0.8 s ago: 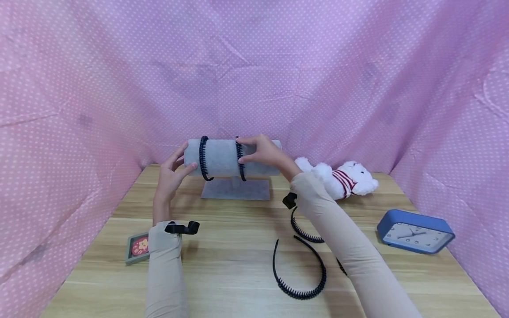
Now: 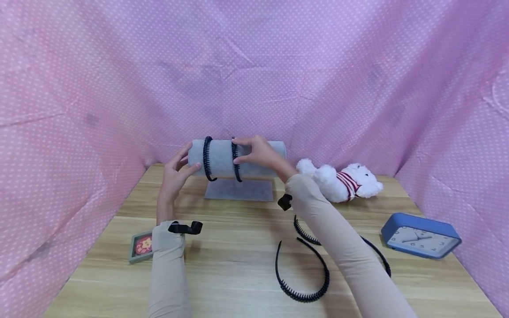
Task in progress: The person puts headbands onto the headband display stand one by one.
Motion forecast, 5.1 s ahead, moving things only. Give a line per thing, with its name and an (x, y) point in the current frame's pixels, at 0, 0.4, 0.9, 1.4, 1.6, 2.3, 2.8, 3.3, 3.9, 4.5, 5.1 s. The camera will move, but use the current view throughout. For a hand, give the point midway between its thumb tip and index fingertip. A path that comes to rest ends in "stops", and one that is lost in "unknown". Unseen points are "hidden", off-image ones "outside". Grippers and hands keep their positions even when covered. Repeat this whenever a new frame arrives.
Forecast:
black toothed headband: (235, 155) (230, 156) (226, 156) (223, 156) (221, 156) (216, 156) stops
right hand: (229, 150) (225, 151) (220, 152) (217, 153) (214, 153) (210, 153) (211, 153) (212, 155) (237, 187) (267, 240) (272, 264)

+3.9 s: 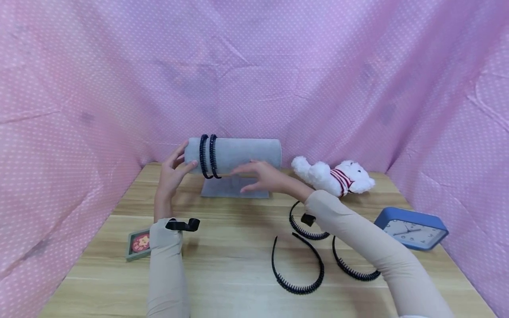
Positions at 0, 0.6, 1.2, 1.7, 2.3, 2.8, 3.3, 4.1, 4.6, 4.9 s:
black toothed headband: (300, 291) (300, 291) (300, 291) (299, 289) (285, 277) (270, 270) (268, 270) (266, 268) (263, 247) (262, 232)
right hand: (233, 184) (264, 236) (269, 259) (269, 259) (265, 238) (262, 228) (250, 238) (248, 243) (258, 220) (264, 208)

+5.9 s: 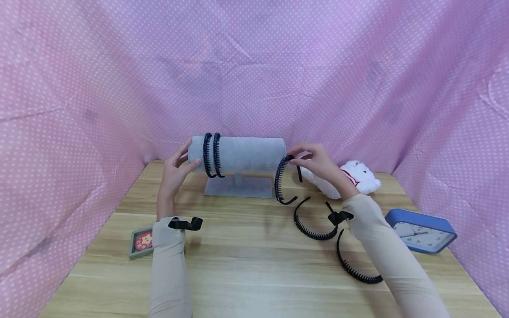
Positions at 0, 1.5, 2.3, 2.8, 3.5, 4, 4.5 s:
black toothed headband: (278, 179) (265, 154) (266, 155) (267, 156) (269, 156) stops
right hand: (287, 158) (281, 136) (276, 140) (272, 145) stops

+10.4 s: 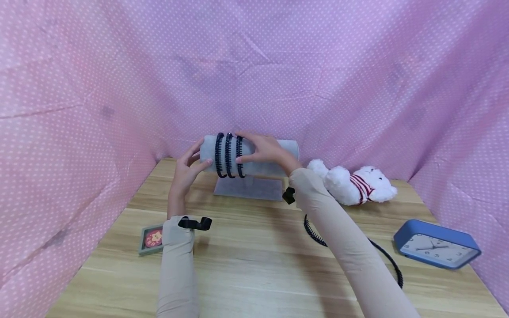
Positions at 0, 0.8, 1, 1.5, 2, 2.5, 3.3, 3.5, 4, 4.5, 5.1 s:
black toothed headband: (319, 240) (319, 240) (319, 240) (319, 240) (319, 240) (319, 240) (319, 240) (319, 240) (323, 240) (315, 228) (313, 213)
right hand: (233, 145) (232, 145) (232, 145) (245, 157) (274, 188) (301, 219) (321, 240) (322, 241) (328, 243) (316, 231) (314, 215)

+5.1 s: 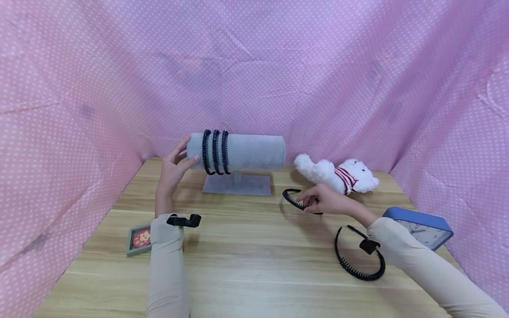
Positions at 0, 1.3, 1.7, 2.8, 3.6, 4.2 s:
black toothed headband: (298, 205) (302, 173) (301, 161) (288, 146) (284, 147) (284, 149)
right hand: (300, 208) (305, 176) (305, 162) (288, 145) (283, 147) (280, 149)

